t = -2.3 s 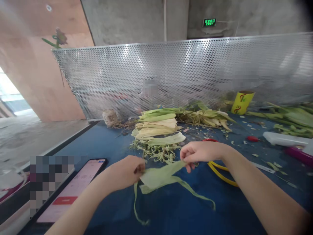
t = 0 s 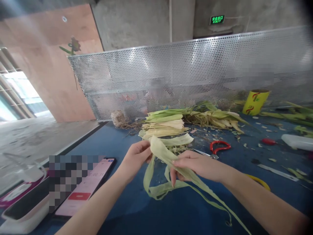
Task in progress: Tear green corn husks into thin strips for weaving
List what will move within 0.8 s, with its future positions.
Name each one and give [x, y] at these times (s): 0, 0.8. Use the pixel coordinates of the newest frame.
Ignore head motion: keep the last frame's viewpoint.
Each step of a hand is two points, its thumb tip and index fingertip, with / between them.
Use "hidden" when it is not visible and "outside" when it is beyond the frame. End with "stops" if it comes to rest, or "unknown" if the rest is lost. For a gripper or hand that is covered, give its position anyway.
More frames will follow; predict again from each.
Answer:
right hand: [171, 161]/[174, 186] [168, 158]/[166, 160]

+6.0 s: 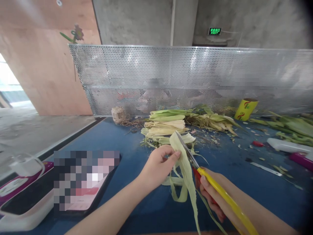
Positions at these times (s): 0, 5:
wide green corn husk strip: [184, 163] [273, 139]
left hand: [181, 152]/[178, 165] [295, 137]/[268, 142]

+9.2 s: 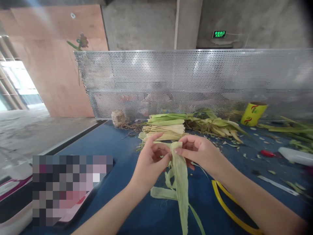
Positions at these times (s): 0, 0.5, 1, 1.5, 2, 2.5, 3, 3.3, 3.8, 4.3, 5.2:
wide green corn husk strip: [180, 173] [188, 172] [185, 155] [230, 159] [199, 188] [186, 190] [214, 165] [212, 168] [207, 174] [212, 178] [182, 183]
narrow green corn husk strip: [169, 194] [169, 194] [169, 194] [177, 195] [178, 197] [198, 194] [209, 173] [217, 184] [214, 191] [220, 198] [193, 195]
thin green corn husk strip: [168, 178] [168, 178] [168, 178] [168, 178] [168, 178] [168, 178] [168, 178] [177, 172] [173, 154] [172, 150] [175, 189]
left hand: [173, 153]/[163, 135] [183, 163]/[176, 144] [182, 165]/[175, 164] [155, 197]/[144, 188] [158, 183]/[157, 175] [170, 163]/[165, 157] [180, 172]/[166, 174] [173, 177]/[168, 185] [171, 156]/[167, 157] [155, 137]/[155, 132] [171, 154]/[166, 147]
right hand: [173, 153]/[178, 152] [176, 151]/[176, 145] [193, 130]/[195, 133] [196, 135]/[194, 133] [173, 179]/[173, 173] [169, 171]/[173, 170] [187, 146]/[189, 143] [189, 153]/[188, 153] [182, 159]/[182, 160] [188, 162]/[187, 159] [174, 160]/[180, 159]

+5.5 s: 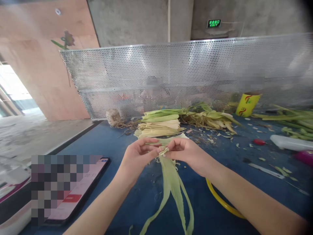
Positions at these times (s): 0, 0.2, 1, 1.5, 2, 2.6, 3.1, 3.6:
wide green corn husk strip: [172, 178] [172, 175] [185, 145] [207, 132] [218, 127] [214, 129] [211, 131] [205, 134]
narrow green corn husk strip: [182, 188] [182, 185] [178, 155] [197, 139] [213, 138] [210, 141] [209, 142] [202, 138]
thin green corn husk strip: [165, 186] [165, 186] [171, 168] [189, 144] hidden hidden hidden hidden
broad pale corn husk: [166, 140] [166, 140] [166, 140] [166, 140] [175, 136] [172, 131] [170, 128] [170, 129]
left hand: [163, 148]/[159, 143] [163, 147]/[159, 141] [172, 167]/[175, 168] [179, 187]/[189, 184] [167, 141]/[170, 140] [166, 133]/[167, 130] [167, 131]/[167, 128] [166, 126]/[167, 124]
right hand: [163, 156]/[170, 152] [164, 153]/[171, 151] [185, 124]/[190, 127] [205, 111]/[213, 112] [221, 106]/[226, 109] [217, 107]/[220, 109] [214, 108]/[218, 110] [207, 111]/[216, 111]

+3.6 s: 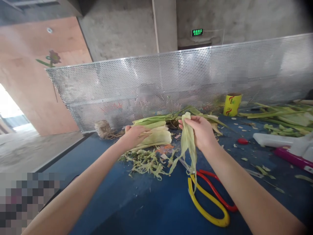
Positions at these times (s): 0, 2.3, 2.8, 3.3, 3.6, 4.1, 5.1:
wide green corn husk strip: [188, 140] [139, 202] [159, 203] stops
narrow green corn husk strip: [184, 145] hidden [167, 193] stops
red and yellow scissors: [202, 184] [202, 184] [200, 182] [202, 182] [203, 182] [203, 171] [202, 165]
brown twine strand: [117, 135] hidden [113, 136] [109, 144] [106, 145] [98, 148] [101, 148]
right hand: [184, 119]/[193, 119] [150, 199]/[141, 203] [201, 177]/[201, 177] [209, 178]/[208, 178] [210, 181]/[211, 180] [217, 165]/[208, 172] [217, 162]/[215, 164]

